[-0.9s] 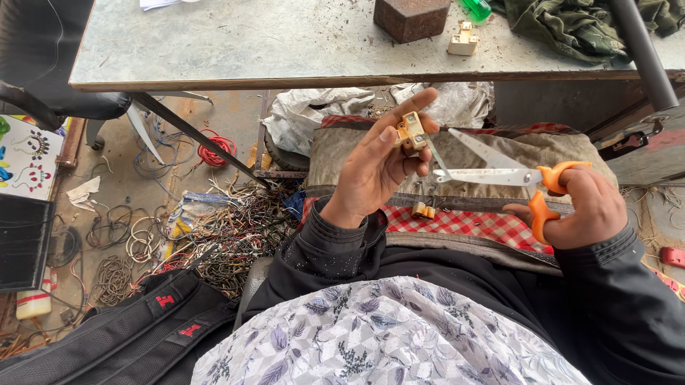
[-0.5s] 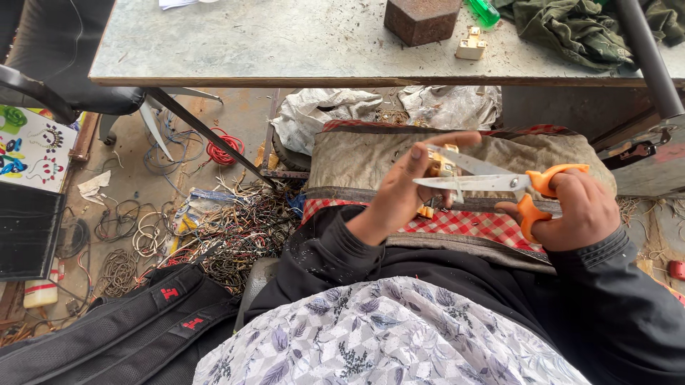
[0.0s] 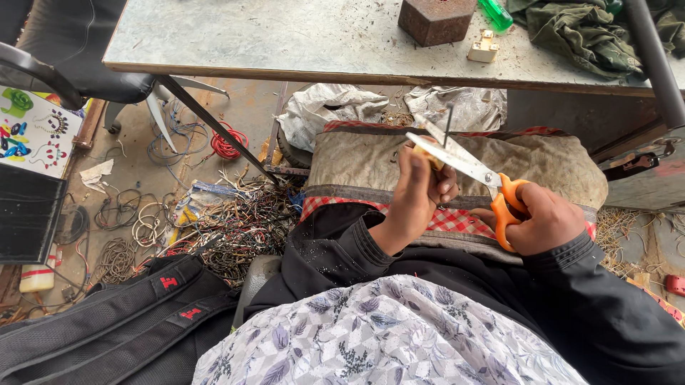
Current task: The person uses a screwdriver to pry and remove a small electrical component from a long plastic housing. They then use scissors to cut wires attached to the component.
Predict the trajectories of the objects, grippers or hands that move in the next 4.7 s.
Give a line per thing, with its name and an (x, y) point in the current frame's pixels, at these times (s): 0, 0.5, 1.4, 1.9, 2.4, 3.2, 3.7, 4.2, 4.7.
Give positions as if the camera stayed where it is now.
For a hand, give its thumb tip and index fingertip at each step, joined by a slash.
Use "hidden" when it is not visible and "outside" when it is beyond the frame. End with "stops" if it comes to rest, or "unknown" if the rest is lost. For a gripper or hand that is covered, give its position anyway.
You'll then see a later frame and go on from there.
orange-handled scissors: (490, 179) (484, 209) (522, 219) (534, 208) (533, 204) (533, 197) (530, 199) (529, 199) (522, 175)
small cream and orange wired component: (430, 156) (423, 144) (398, 165) (393, 171) (388, 177) stops
small cream and orange wired component: (429, 208) (429, 208) (429, 208) (429, 208) (422, 204) (429, 156) (418, 135) (411, 141) (402, 119)
left hand: (413, 159)/(432, 155) (431, 155)/(431, 136) (400, 173)/(402, 162) (416, 194)/(415, 176) (412, 220)/(410, 196) (426, 171)/(439, 148) (408, 144)/(425, 123) (403, 133)/(420, 114) (398, 125)/(400, 99)
right hand: (481, 210)/(518, 205) (482, 248)/(487, 238) (546, 249)/(572, 227) (569, 249)/(587, 221) (568, 243)/(591, 225) (572, 239)/(591, 221) (570, 237)/(590, 218) (568, 238)/(585, 213) (556, 220)/(571, 186)

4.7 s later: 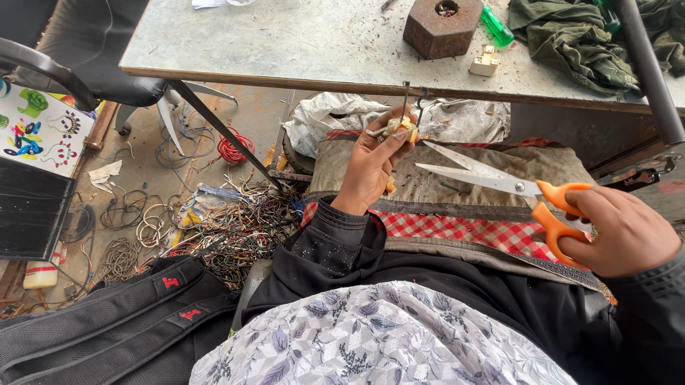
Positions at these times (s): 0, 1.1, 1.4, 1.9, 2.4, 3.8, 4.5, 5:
orange-handled scissors: (522, 187) (503, 190) (495, 203) (491, 227) (498, 254) (535, 189) stops
small cream and orange wired component: (404, 129) (412, 141) (411, 138) (414, 154) (428, 196) (418, 134) (439, 147) (442, 151)
left hand: (401, 135)/(403, 109) (420, 156)/(414, 126) (417, 153)/(415, 124) (415, 170)/(429, 142) (414, 203)/(444, 189) (392, 128)/(425, 115) (426, 153)/(444, 127) (434, 167)/(447, 132)
right hand: (555, 232)/(570, 199) (518, 221)/(533, 217) (496, 243)/(504, 233) (503, 275)/(507, 267) (520, 297)/(522, 284) (550, 211)/(576, 206) (534, 212)/(571, 205) (537, 210)/(569, 207)

